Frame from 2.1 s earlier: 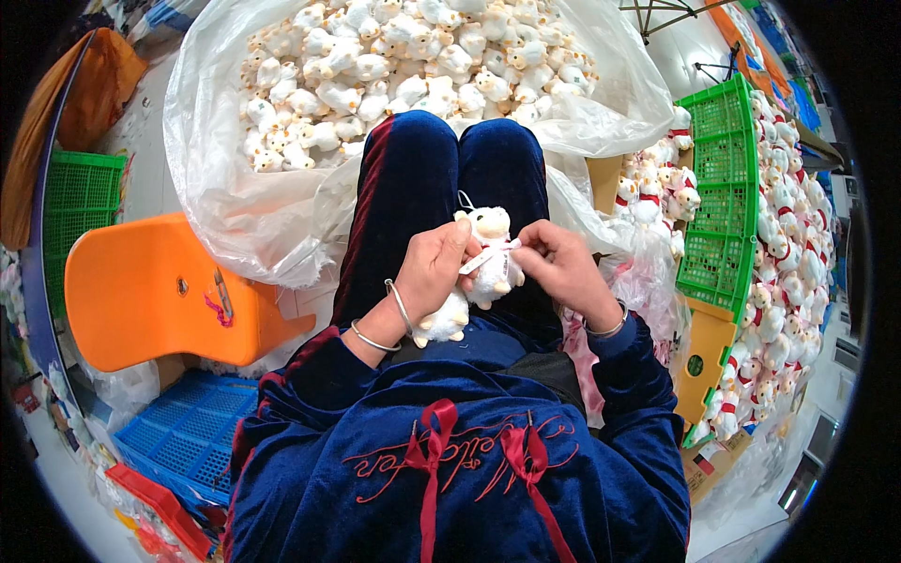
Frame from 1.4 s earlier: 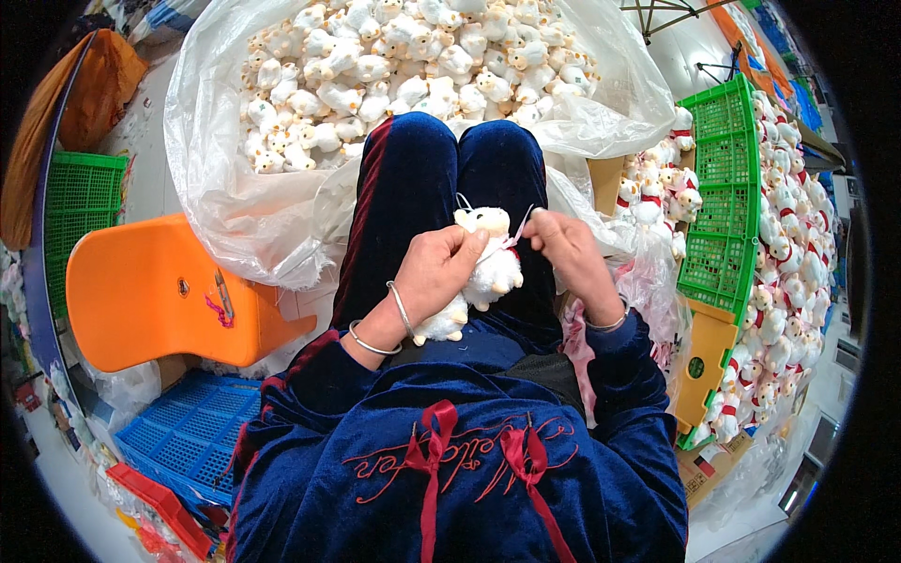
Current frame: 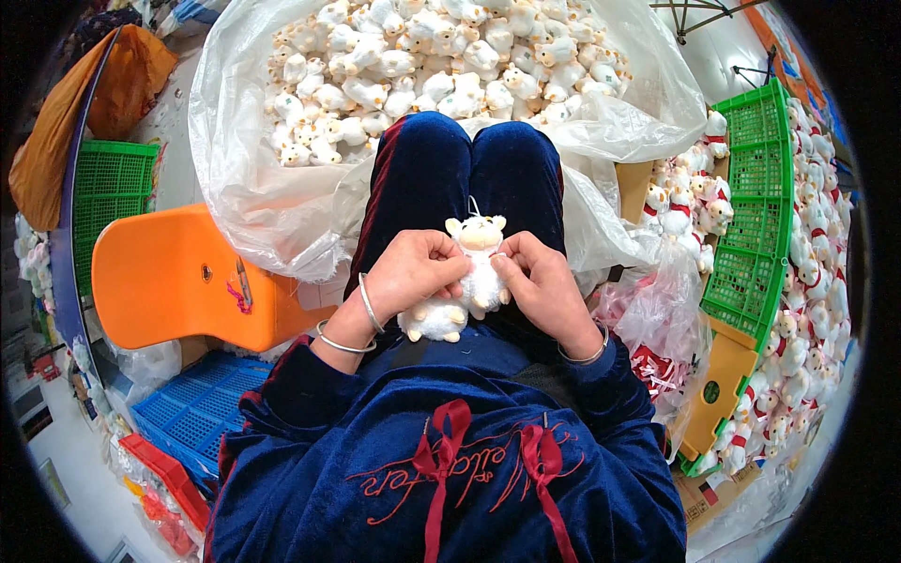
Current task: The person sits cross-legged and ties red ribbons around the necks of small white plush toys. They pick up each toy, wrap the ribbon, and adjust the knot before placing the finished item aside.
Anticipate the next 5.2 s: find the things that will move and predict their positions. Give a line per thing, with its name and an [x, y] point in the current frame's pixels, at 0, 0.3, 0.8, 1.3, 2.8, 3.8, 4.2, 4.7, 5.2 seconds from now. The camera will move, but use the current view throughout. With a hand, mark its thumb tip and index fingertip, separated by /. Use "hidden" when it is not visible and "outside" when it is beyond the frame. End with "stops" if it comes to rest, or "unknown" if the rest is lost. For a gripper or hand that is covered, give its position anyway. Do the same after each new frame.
small white plush toy: [435, 318] [435, 318] [435, 318] [435, 318] [435, 318] [463, 309] [471, 252] [468, 235] [483, 265]
left hand: [474, 264]/[462, 270] [470, 251]/[466, 260] [477, 259]/[472, 264] [468, 251]/[471, 263] [475, 263]/[468, 262] [437, 335]/[446, 277] [438, 289]/[438, 215] [459, 282]/[444, 203] [507, 276]/[507, 223]
right hand: [495, 260]/[501, 261] [499, 257]/[503, 259] [501, 250]/[502, 254] [501, 249]/[505, 258] [491, 270]/[508, 251] [666, 291]/[667, 286] [597, 272]/[588, 270] [484, 230]/[485, 177] [575, 254]/[572, 230]

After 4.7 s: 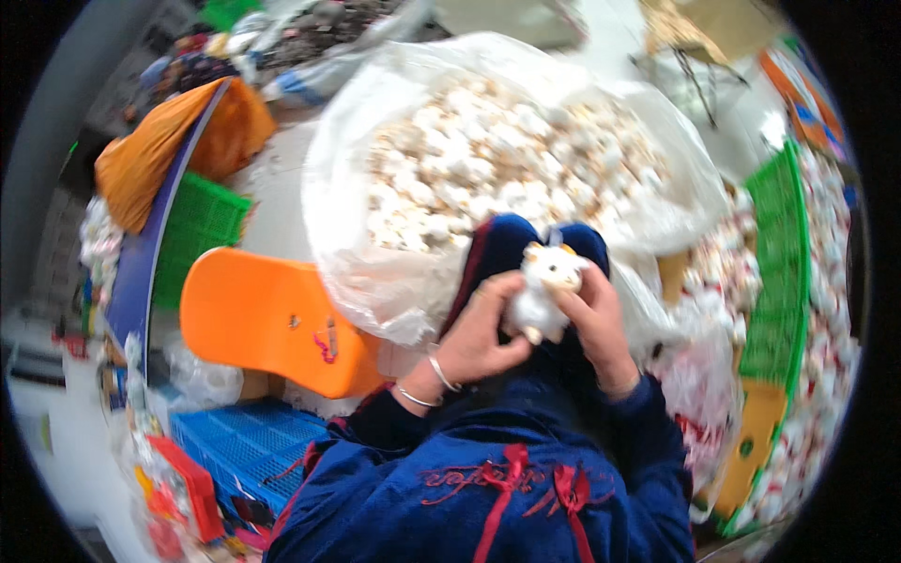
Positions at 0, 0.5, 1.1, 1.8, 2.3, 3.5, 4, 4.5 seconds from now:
small white plush toy: [543, 291] [557, 318] [541, 319] [437, 287] [441, 284] [494, 358] [504, 350] [486, 339]
red ribbon with white ties: hidden hidden hidden hidden [740, 398] [563, 338] [553, 343] [546, 338]
left hand: [529, 341]/[524, 279] [565, 338]/[567, 301] [552, 335]/[556, 300] [406, 274]/[441, 266] [422, 285]/[440, 267] [484, 373]/[521, 312] [496, 362]/[514, 336] [474, 345]/[491, 317]
right hand: [551, 298]/[553, 262] [619, 326]/[617, 308] [688, 394]/[691, 399] [707, 433]/[710, 433] [741, 395]/[740, 394] [563, 327]/[561, 330] [556, 333]/[554, 337] [582, 334]/[583, 344]

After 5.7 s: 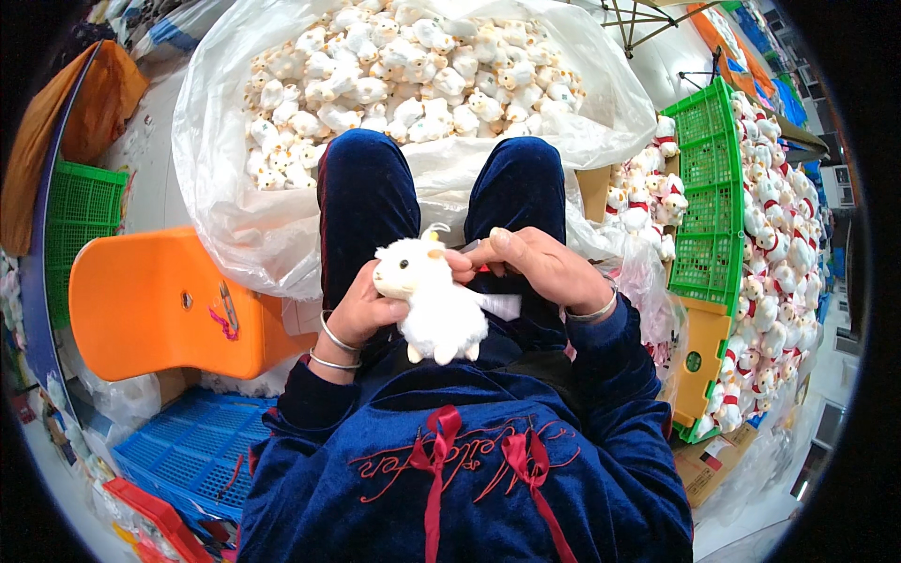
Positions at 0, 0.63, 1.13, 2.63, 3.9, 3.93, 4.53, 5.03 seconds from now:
small white plush toy: [431, 297] [372, 284] [372, 278] [463, 234] [476, 231] [478, 231] [471, 225] [465, 218]
red ribbon with white ties: [476, 262] [474, 262] [506, 244] hidden [443, 241] [443, 240] [489, 226] [474, 218]
left hand: [407, 310]/[454, 254] [347, 294]/[381, 248] [359, 286]/[378, 233] [461, 244]/[457, 209] [466, 245]/[457, 231] [467, 245]/[456, 229] [457, 235]/[437, 233] [449, 226]/[442, 225]
right hand: [491, 235]/[458, 264] [499, 263]/[495, 272] [517, 245]/[518, 257] [459, 261]/[472, 225] [478, 245]/[484, 225] [482, 245]/[486, 226] [490, 233]/[496, 225] [483, 218]/[487, 215]

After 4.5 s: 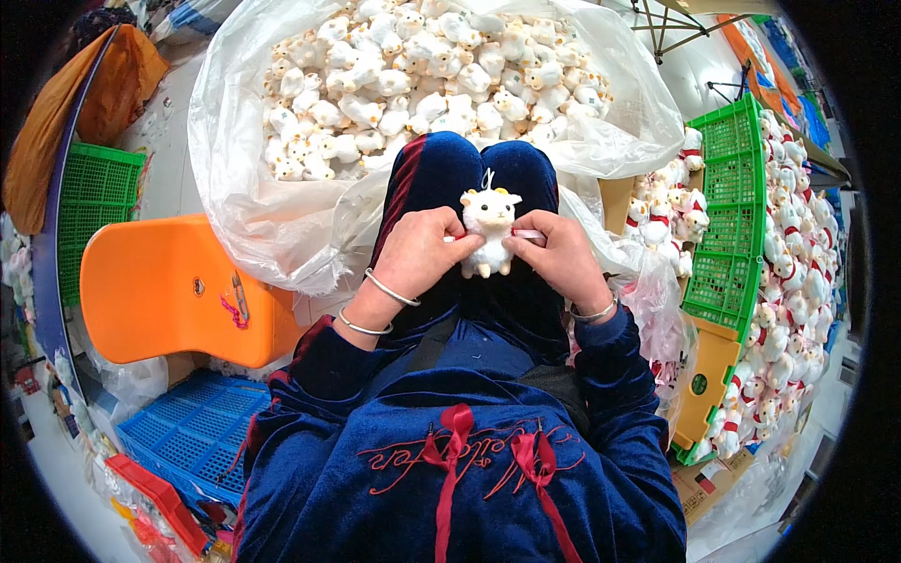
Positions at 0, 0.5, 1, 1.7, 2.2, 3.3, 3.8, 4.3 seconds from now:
red ribbon with white ties: [507, 235] [492, 226] [494, 211] [491, 214] [492, 219] [484, 201] [485, 208] [468, 202]
left hand: [474, 242]/[453, 238] [465, 232]/[458, 230] [474, 218]/[470, 215] [473, 217]/[467, 222] [481, 222]/[488, 214] [485, 224]/[477, 219] stops
right hand: [507, 243]/[514, 234] [501, 227]/[505, 224] [498, 217]/[503, 212] [492, 222]/[492, 215] [490, 228]/[488, 217] [491, 208]/[484, 197] [482, 213]/[484, 203] [492, 204]/[491, 194]

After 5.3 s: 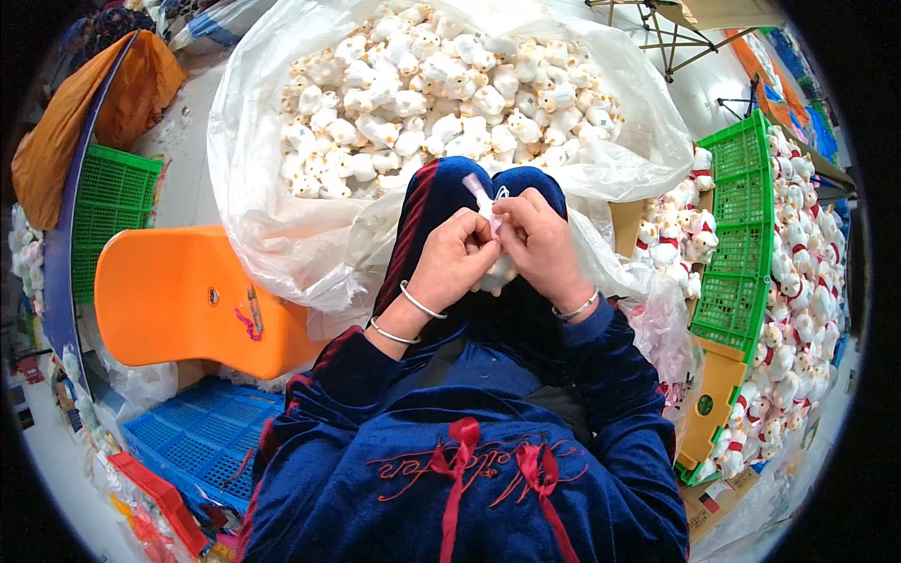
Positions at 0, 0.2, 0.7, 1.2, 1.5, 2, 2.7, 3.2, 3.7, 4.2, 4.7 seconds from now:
red ribbon with white ties: [491, 218] [494, 218] [508, 231] [503, 237] [505, 233] [499, 233] [501, 237] [496, 234] [488, 240] [510, 233] [512, 236]
left hand: [498, 243]/[487, 243] [497, 243]/[487, 243] [495, 239]/[486, 241] [494, 251]/[486, 246] [498, 249]/[488, 246] [496, 240]/[485, 238] [496, 240]/[502, 228] [494, 232]/[492, 224] [497, 236]/[496, 230] [495, 244]/[493, 239] [494, 244]/[490, 240]
right hand: [502, 223]/[505, 216] [505, 224]/[502, 216] [565, 191]/[565, 183] [520, 244]/[523, 222] [520, 241]/[516, 225] [509, 239]/[508, 232] [513, 232]/[515, 233] [516, 253]/[511, 251] [500, 233]/[504, 225] [536, 227]/[539, 225] [541, 230]/[539, 239]

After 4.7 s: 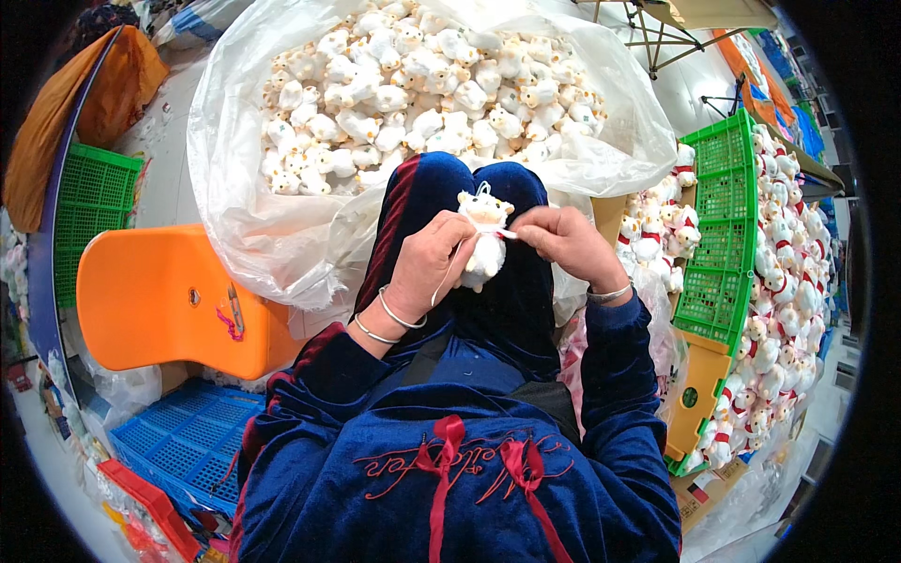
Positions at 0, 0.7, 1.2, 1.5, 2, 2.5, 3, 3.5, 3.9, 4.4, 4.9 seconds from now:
red ribbon with white ties: [494, 232] [473, 230] [477, 238] [480, 238] [484, 233] [501, 237] [508, 240] [502, 238] [485, 234] [505, 240] [492, 238]
left hand: [476, 240]/[472, 236] [460, 239]/[458, 235] [470, 257]/[482, 251] [477, 245]/[476, 245] [482, 242]/[479, 242] stops
right hand: [524, 226]/[522, 235] [493, 227]/[508, 229] [480, 243]/[486, 231] [483, 244]/[487, 237] [489, 237]/[491, 238] [527, 213]/[517, 233] [573, 205]/[561, 229] [518, 244]/[519, 229] [493, 247]/[502, 244] [526, 237]/[524, 245] [497, 240]/[497, 251]

